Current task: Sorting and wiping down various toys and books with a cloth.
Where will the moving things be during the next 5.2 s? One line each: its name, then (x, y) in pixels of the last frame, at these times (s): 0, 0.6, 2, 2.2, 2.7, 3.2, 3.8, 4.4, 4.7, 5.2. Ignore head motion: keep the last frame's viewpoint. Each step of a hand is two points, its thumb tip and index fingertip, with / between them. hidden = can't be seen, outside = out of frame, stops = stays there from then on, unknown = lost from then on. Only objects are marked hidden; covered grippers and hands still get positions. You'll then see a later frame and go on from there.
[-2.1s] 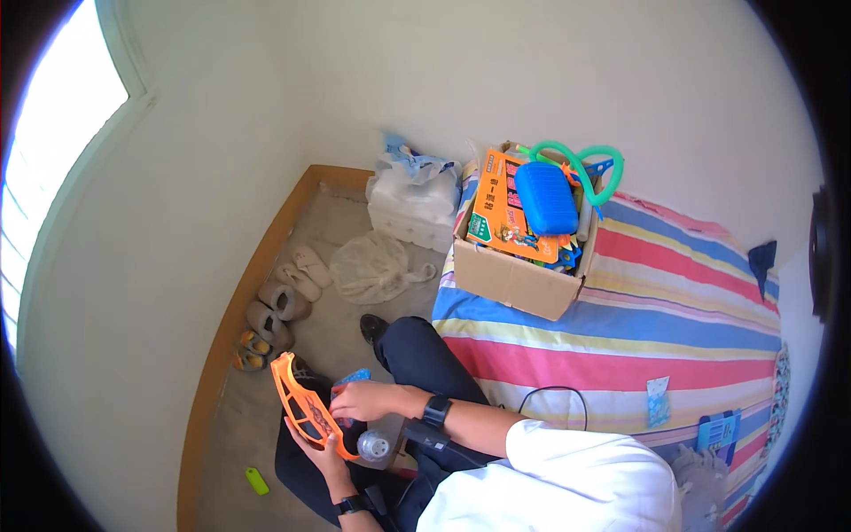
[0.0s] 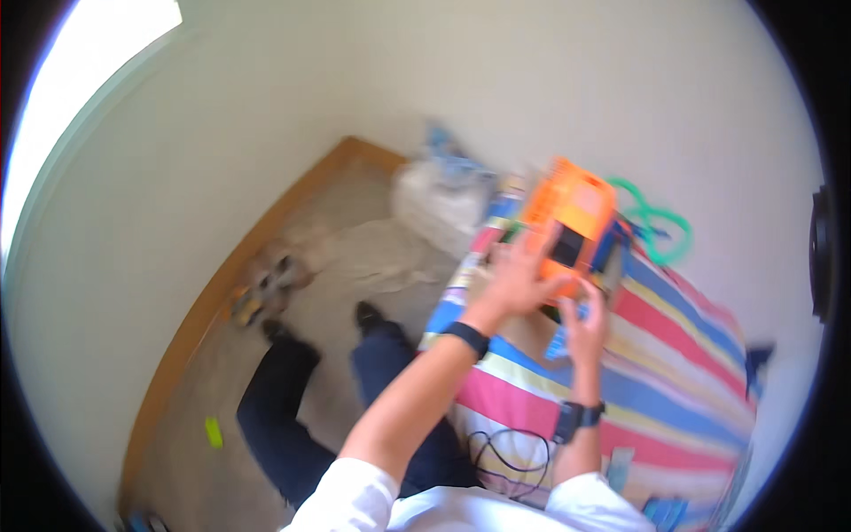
orange toy car: (566, 229) (582, 241) stops
blue polka-dot cloth: (564, 338) (477, 336) (465, 291) (470, 289) (364, 329) (314, 367) (325, 355) (306, 394) (321, 403) (324, 401)
lime green toy cutting board: (213, 432) (213, 432) (239, 419) (218, 386) (273, 362) (319, 345) (329, 378) (290, 399) (285, 410) (287, 417)
left hand: (563, 278)/(553, 226) (218, 402)/(223, 396) (241, 421)/(238, 420) (216, 396)/(213, 393) (282, 382)/(279, 373) (332, 387)/(328, 377) (335, 390)/(329, 379) (304, 406)/(324, 379) (312, 409)/(334, 383) (317, 415)/(340, 392)
right hand: (566, 301)/(583, 280) (475, 323)/(483, 308) (480, 283)/(466, 269) (482, 273)/(476, 263) (390, 310)/(371, 303) (333, 381)/(324, 360) (335, 366)/(331, 367) (326, 423)/(312, 399) (347, 435)/(329, 408) (354, 420)/(332, 403)

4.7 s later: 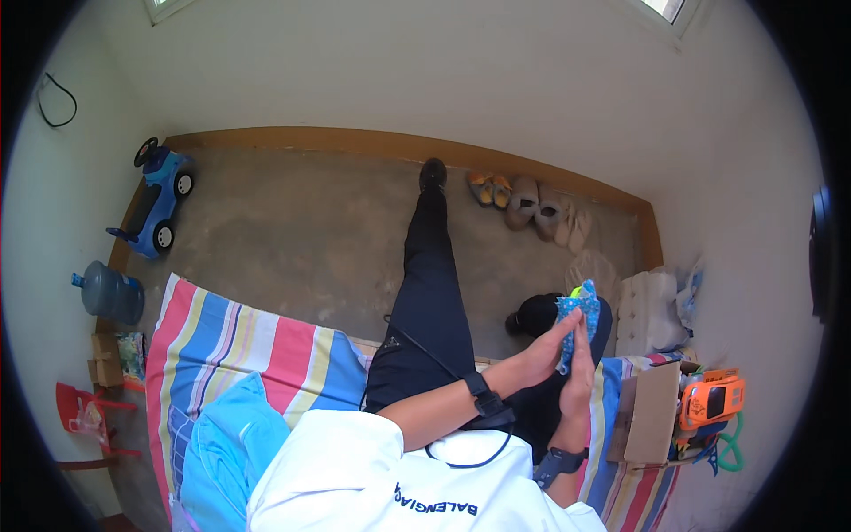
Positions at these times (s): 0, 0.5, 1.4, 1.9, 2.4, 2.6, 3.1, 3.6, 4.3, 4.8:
blue polka-dot cloth: (580, 317) (581, 317) (530, 317) (493, 284) (566, 309) (579, 323) (596, 332) (640, 448) (607, 360) (595, 315)
lime green toy cutting board: (577, 294) (580, 302) (532, 296) (489, 260) (564, 300) (580, 312) (598, 320) (627, 422) (590, 354) (573, 321)
left hand: (572, 313)/(593, 316) (572, 320)/(598, 325) (503, 303)/(532, 315) (462, 259)/(494, 259) (552, 317)/(559, 319) (574, 328)/(569, 318) (597, 338)/(593, 313) (611, 460)/(652, 372) (584, 335)/(587, 320) (481, 361)/(473, 342)
right hand: (580, 352)/(572, 324) (579, 349)/(582, 324) (512, 347)/(523, 317) (470, 330)/(481, 286) (560, 344)/(565, 313) (572, 354)/(573, 322) (575, 382)/(579, 340) (586, 399)/(597, 360) (595, 374)/(593, 355) (596, 336)/(589, 320)

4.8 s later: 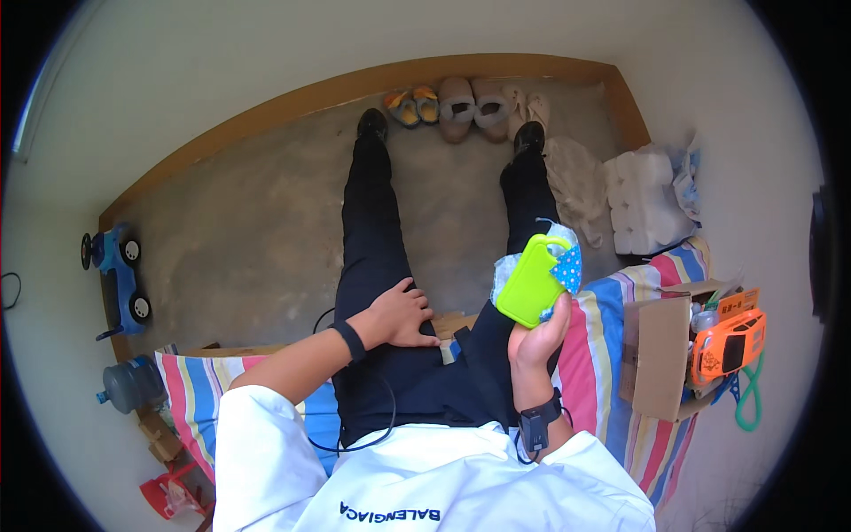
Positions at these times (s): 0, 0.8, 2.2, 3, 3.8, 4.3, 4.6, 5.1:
blue polka-dot cloth: (564, 266) (575, 276) (586, 317) (559, 358) (619, 302) (580, 447) (499, 440) (440, 425)
lime green toy cutting board: (535, 281) (547, 289) (579, 297) (536, 346) (611, 279) (581, 425) (507, 418) (450, 400)
left hand: (439, 340)/(430, 311) (399, 369)/(415, 340) (585, 292)/(595, 277) (355, 307)/(358, 304) (438, 149)/(433, 179) outside/(339, 8) outside outside/(453, 6)
right hand: (568, 297)/(557, 274) (580, 305)/(571, 282) (590, 327)/(598, 309) (550, 353)/(558, 343) (623, 287)/(610, 288) (587, 438)/(562, 441) (510, 433)/(482, 431) (449, 412)/(415, 403)

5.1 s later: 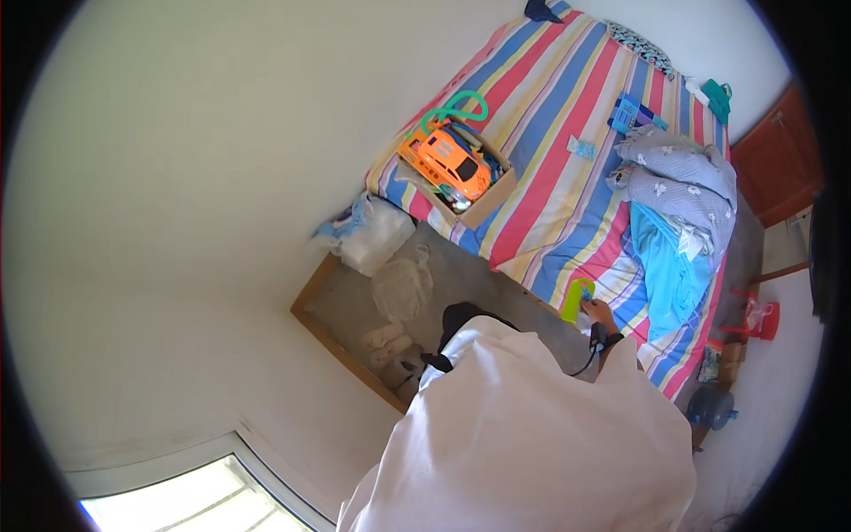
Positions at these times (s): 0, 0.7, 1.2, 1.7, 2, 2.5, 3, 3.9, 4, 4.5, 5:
blue polka-dot cloth: (586, 297) (542, 202) (504, 161) (499, 165) (507, 167) (483, 190) (379, 292) (367, 286) (378, 283) (479, 260) (427, 310)
lime green toy cutting board: (576, 301) (531, 191) (482, 150) (481, 154) (485, 158) (453, 189) (355, 295) (347, 289) stops
left hand: (405, 431)/(408, 427) (379, 357)/(387, 360) (432, 213)/(430, 218) (443, 205)/(440, 205) (451, 212)/(449, 207) (426, 274)/(427, 266) (353, 356)/(355, 356) (331, 331)/(326, 330) (335, 341)/(329, 342) (339, 333)/(339, 325) (292, 239)/(278, 234)
right hand: (581, 301)/(585, 309) (539, 202)/(548, 207) (500, 155)/(508, 151) (491, 163)/(496, 161) (498, 164)/(504, 164) (474, 191)/(480, 190) (373, 294)/(379, 289) (361, 288)/(370, 277) (371, 289)/(385, 282) (476, 251)/(487, 252) (432, 304)/(435, 299)

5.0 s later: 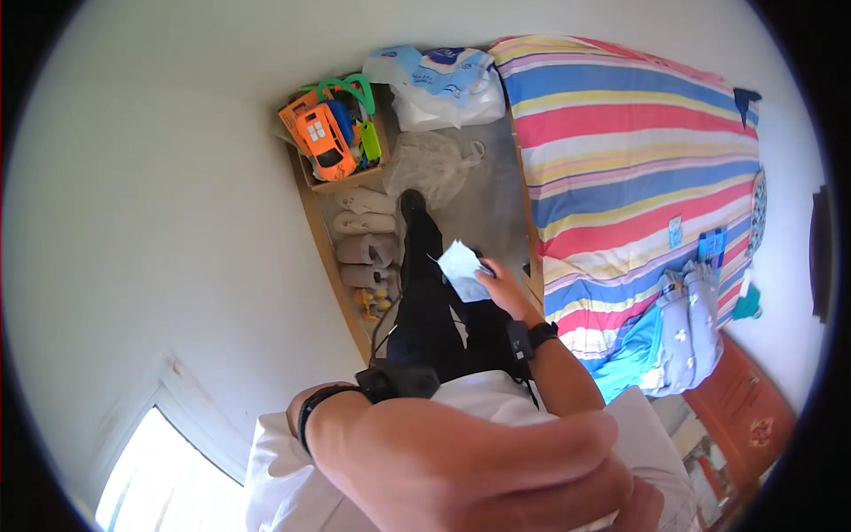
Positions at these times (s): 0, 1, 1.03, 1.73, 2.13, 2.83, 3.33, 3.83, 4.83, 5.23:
blue polka-dot cloth: (464, 270) (583, 319) (590, 323) (590, 483) (562, 503) (530, 516) outside outside outside outside
left hand: (615, 466)/(627, 496) (506, 488)/(539, 483) (509, 462)/(542, 450) (577, 451)/(592, 438) (565, 495)/(572, 485) (535, 510)/(535, 504) outside/(490, 530) outside outside (432, 527)/(425, 527)
right hand: (477, 274)/(478, 262) (585, 330)/(588, 321) (588, 336)/(591, 327) (566, 499)/(575, 489) outside outside outside outside outside (435, 522)/(430, 517)

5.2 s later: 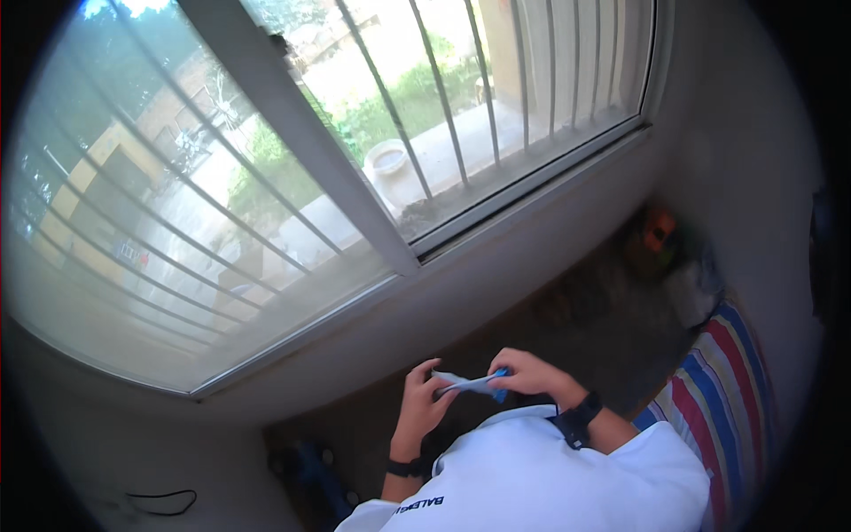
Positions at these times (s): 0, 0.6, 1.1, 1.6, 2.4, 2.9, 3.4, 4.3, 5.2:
blue polka-dot cloth: (472, 384) (504, 283) (466, 232) (475, 240) (467, 261) hidden hidden hidden hidden
left hand: (452, 389)/(448, 379) (485, 295)/(483, 282) (455, 255)/(440, 240) (468, 278)/(455, 262) (510, 498)/(512, 489) (464, 519)/(468, 515) (479, 503)/(476, 502) outside outside
right hand: (490, 384)/(490, 376) (527, 272)/(530, 265) (487, 229)/(484, 210) (494, 236)/(486, 228) (495, 384)/(497, 377) (391, 451)/(393, 444) (349, 440)/(356, 436) (308, 531)/(313, 528) outside

